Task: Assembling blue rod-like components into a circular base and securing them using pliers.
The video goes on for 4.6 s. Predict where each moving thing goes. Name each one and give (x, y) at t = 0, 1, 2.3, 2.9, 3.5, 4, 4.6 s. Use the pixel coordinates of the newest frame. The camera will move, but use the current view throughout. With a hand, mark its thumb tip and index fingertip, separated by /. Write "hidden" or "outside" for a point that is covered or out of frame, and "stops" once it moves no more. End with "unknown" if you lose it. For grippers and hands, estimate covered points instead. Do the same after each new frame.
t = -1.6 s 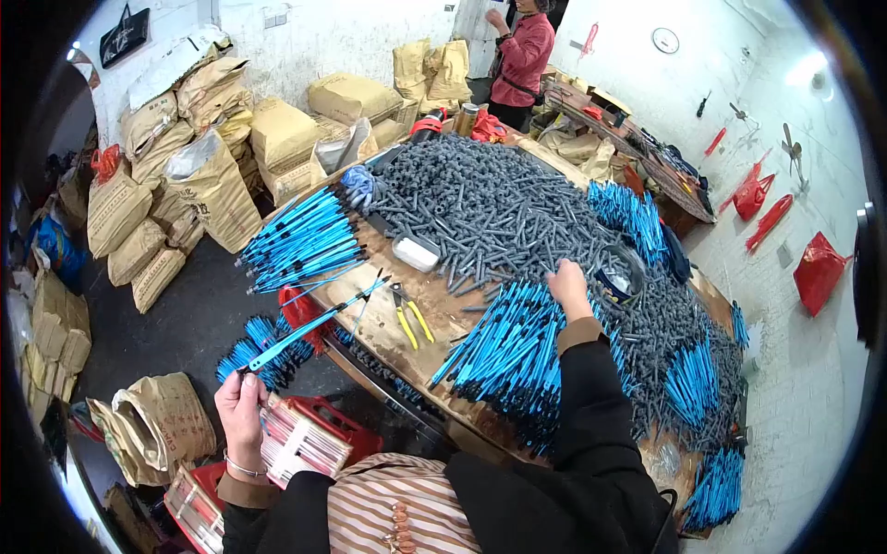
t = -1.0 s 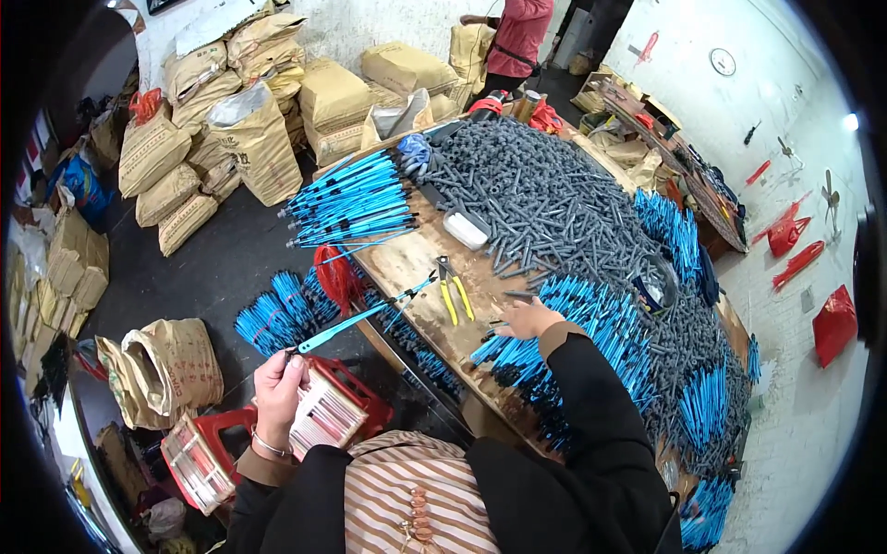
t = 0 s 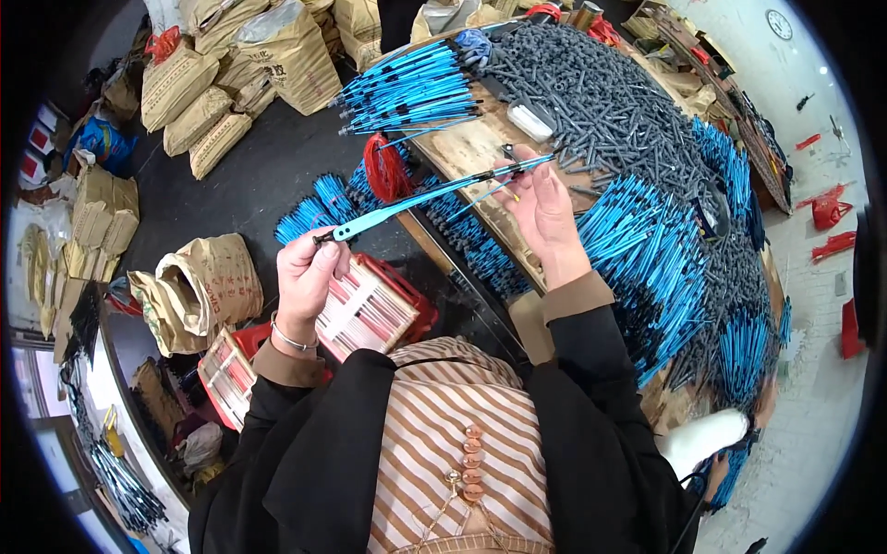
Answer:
bunch of blue umbrella ribs with black tips: (423, 198) (412, 252) (511, 262) (498, 262) (475, 256) (461, 270) (491, 281)
red plastic stool with woven seat: (377, 307) (377, 307) (377, 307) (377, 307) (351, 303) stops
left hand: (335, 247)/(346, 229) (309, 201)/(325, 204) (413, 266)/(431, 277) (366, 316)/(360, 322) (371, 315)/(369, 320) (349, 325)/(341, 323) (402, 302)/(400, 280)
right hand: (539, 162)/(517, 152) (482, 265)/(467, 269) (551, 253)/(535, 245) (533, 246)/(517, 242) (498, 231)/(485, 239) (486, 249)/(477, 252) (502, 270)/(498, 275)

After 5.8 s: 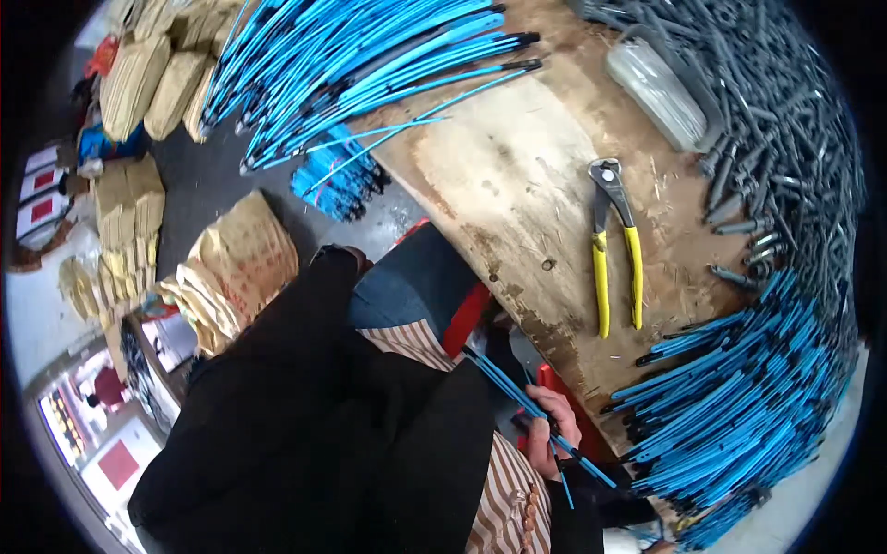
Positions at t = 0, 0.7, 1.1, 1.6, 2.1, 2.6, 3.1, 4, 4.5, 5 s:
bunch of blue umbrella ribs with black tips: (527, 406) (423, 394) (454, 372) (470, 324) (465, 362) (481, 366) (472, 349) (470, 302) (476, 300) (484, 279)
left hand: (381, 268)/(374, 261) (455, 243)/(465, 228) (394, 268)/(408, 260) (454, 352)/(468, 342) (447, 381)/(458, 382) (461, 366)/(474, 361) (490, 303)/(504, 301) (463, 282)/(478, 295) (511, 267)/(526, 278) (512, 254)/(524, 260)
right hand: (533, 419)/(538, 397) (409, 375)/(415, 364) (428, 354)/(438, 347) (481, 322)/(501, 319) (455, 360)/(456, 344) (483, 376)/(495, 369) (467, 409)/(471, 418) (780, 420)/(797, 425) (671, 431)/(698, 468) (723, 502)/(728, 495)

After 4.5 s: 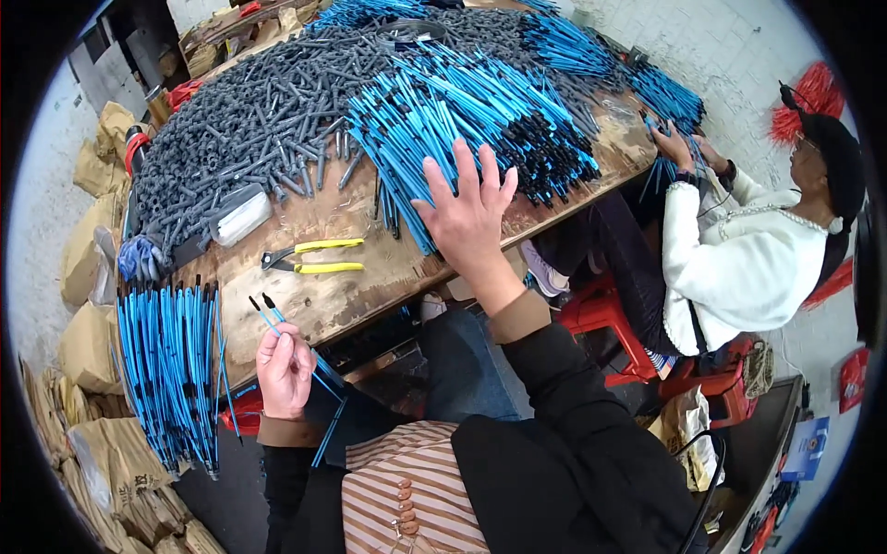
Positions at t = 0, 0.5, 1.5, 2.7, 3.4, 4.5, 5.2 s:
bunch of blue umbrella ribs with black tips: (308, 363) (309, 358) (311, 374) (295, 336) (292, 340) (288, 337) (281, 343)
blue folding umbrella rib: hidden hidden hidden (439, 67) (324, 315) hidden hidden
blue folding umbrella rib: hidden hidden hidden hidden hidden (344, 110) (307, 313)
left hand: (285, 334)/(294, 327) (292, 336)/(301, 330) (301, 385)/(308, 376) (269, 322)/(283, 313) (263, 310)/(270, 296) (285, 336)/(285, 317) (254, 314)/(256, 300)
right hand: (413, 208)/(433, 168) (583, 104)/(587, 102) (565, 68)/(566, 58) (441, 83)/(446, 77) (334, 331)/(359, 321) (363, 124)/(377, 115) (336, 328)/(336, 331)

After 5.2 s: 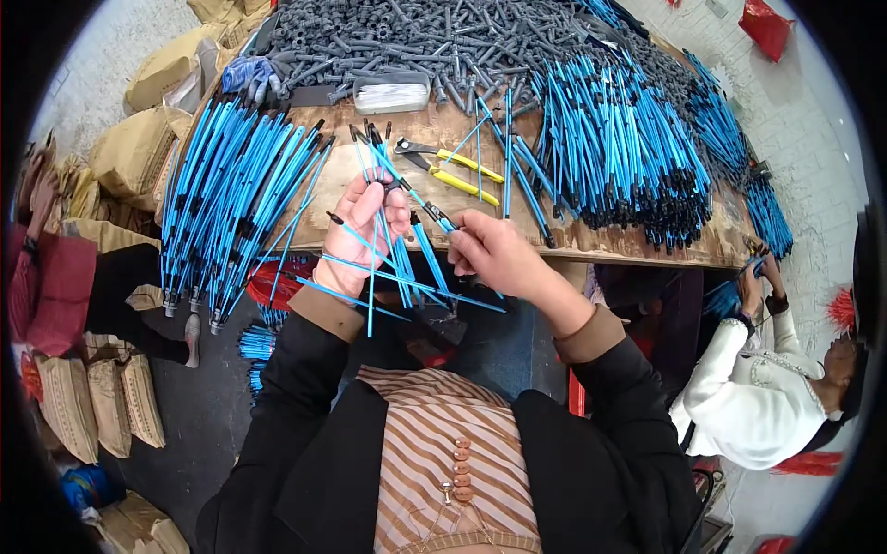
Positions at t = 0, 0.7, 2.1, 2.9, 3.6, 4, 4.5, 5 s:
bunch of blue umbrella ribs with black tips: (388, 229) (390, 231) (383, 225) (395, 224) (405, 231) (417, 235) (421, 254) (405, 240)
blue folding umbrella rib: (520, 169) (508, 141) hidden hidden hidden hidden hidden hidden
blue folding umbrella rib: hidden hidden (499, 85) (433, 195) hidden hidden hidden hidden
blue folding umbrella rib: hidden hidden hidden hidden hidden (567, 166) (567, 166) (537, 139)
left hand: (378, 185)/(387, 174) (377, 196)/(385, 181) (379, 206)/(386, 184) (384, 205)/(396, 185) (397, 223)/(405, 205) (408, 226)/(417, 209) (401, 251)/(412, 237) (401, 241)/(410, 224)
right hand: (455, 244)/(450, 247) (511, 113)/(514, 101) (505, 108)/(505, 89) (452, 229)/(447, 203) (515, 178)/(535, 143) (560, 147)/(602, 120) (544, 135)/(567, 111) (520, 168)/(523, 170)

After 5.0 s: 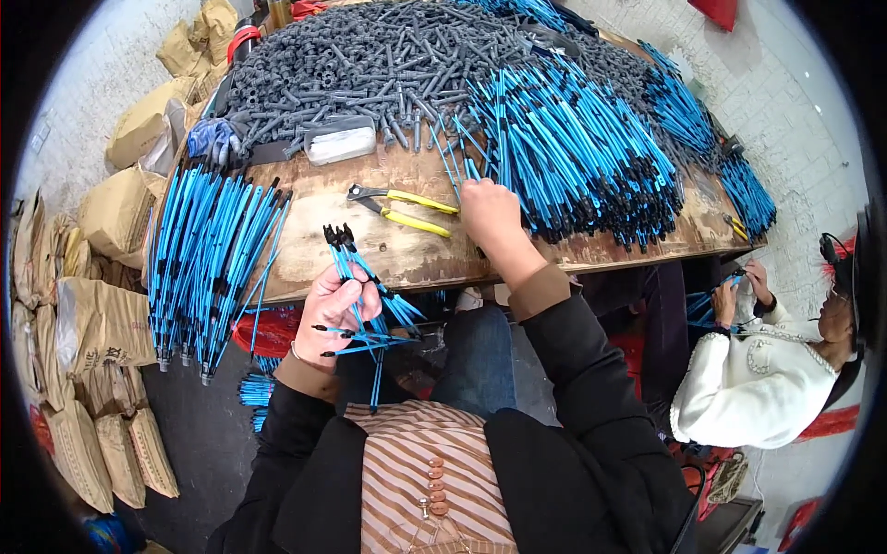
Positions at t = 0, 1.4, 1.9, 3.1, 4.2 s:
bunch of blue umbrella ribs with black tips: (360, 284) (335, 283) (345, 282) (321, 285) (348, 310)
blue folding umbrella rib: hidden (511, 100) (391, 284) hidden hidden
blue folding umbrella rib: hidden (443, 197) (443, 197) (452, 178) hidden
left hand: (356, 285)/(363, 268) (318, 262)/(327, 250) (332, 257)/(343, 245) (314, 263)/(318, 246) (349, 308)/(352, 287)
right hand: (472, 195)/(476, 196) (510, 141)/(505, 143) (434, 284)/(437, 288) (456, 183)/(437, 174) (397, 313)/(395, 299)

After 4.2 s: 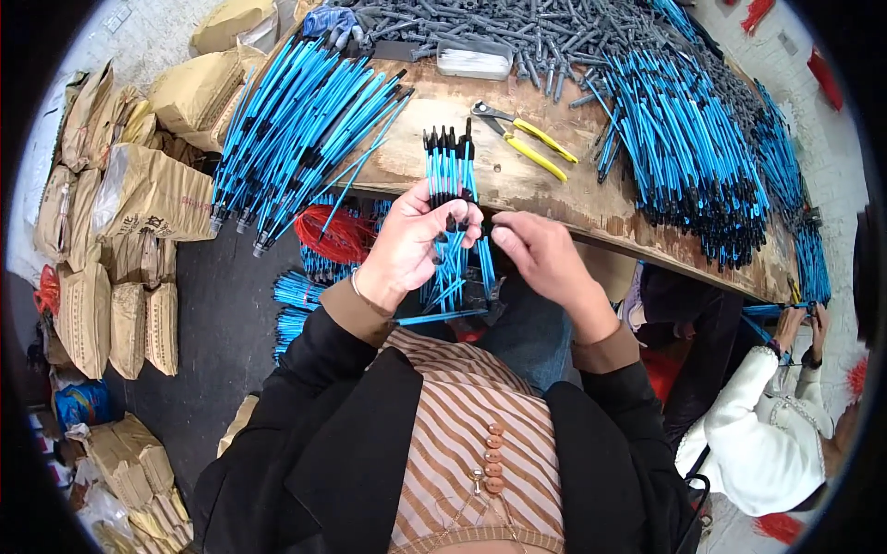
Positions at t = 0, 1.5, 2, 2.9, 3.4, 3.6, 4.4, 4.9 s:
bunch of blue umbrella ribs with black tips: (452, 215) (458, 196) (460, 206) (459, 224) (465, 211) (465, 216) (470, 206) (477, 219)
small metal tin of wires: (474, 60) (474, 60) (474, 60) (474, 60) (471, 63) (482, 71) (492, 72) (492, 72)
thin metal wire: hidden hidden hidden hidden hidden hidden (491, 53) (512, 113)
left hand: (460, 211)/(468, 191) (471, 195)/(479, 186) (473, 204)/(484, 191) (472, 217)/(484, 206) (472, 200)/(488, 198) (472, 201)/(489, 202) (478, 197)/(491, 191) (485, 225)/(498, 210)
right hand: (499, 236)/(499, 221) (471, 203)/(464, 156) (495, 143)/(495, 121) (498, 73)/(497, 61) (495, 73)/(494, 65) (500, 76)/(503, 75) (512, 55)/(508, 65) (415, 342)/(411, 344)

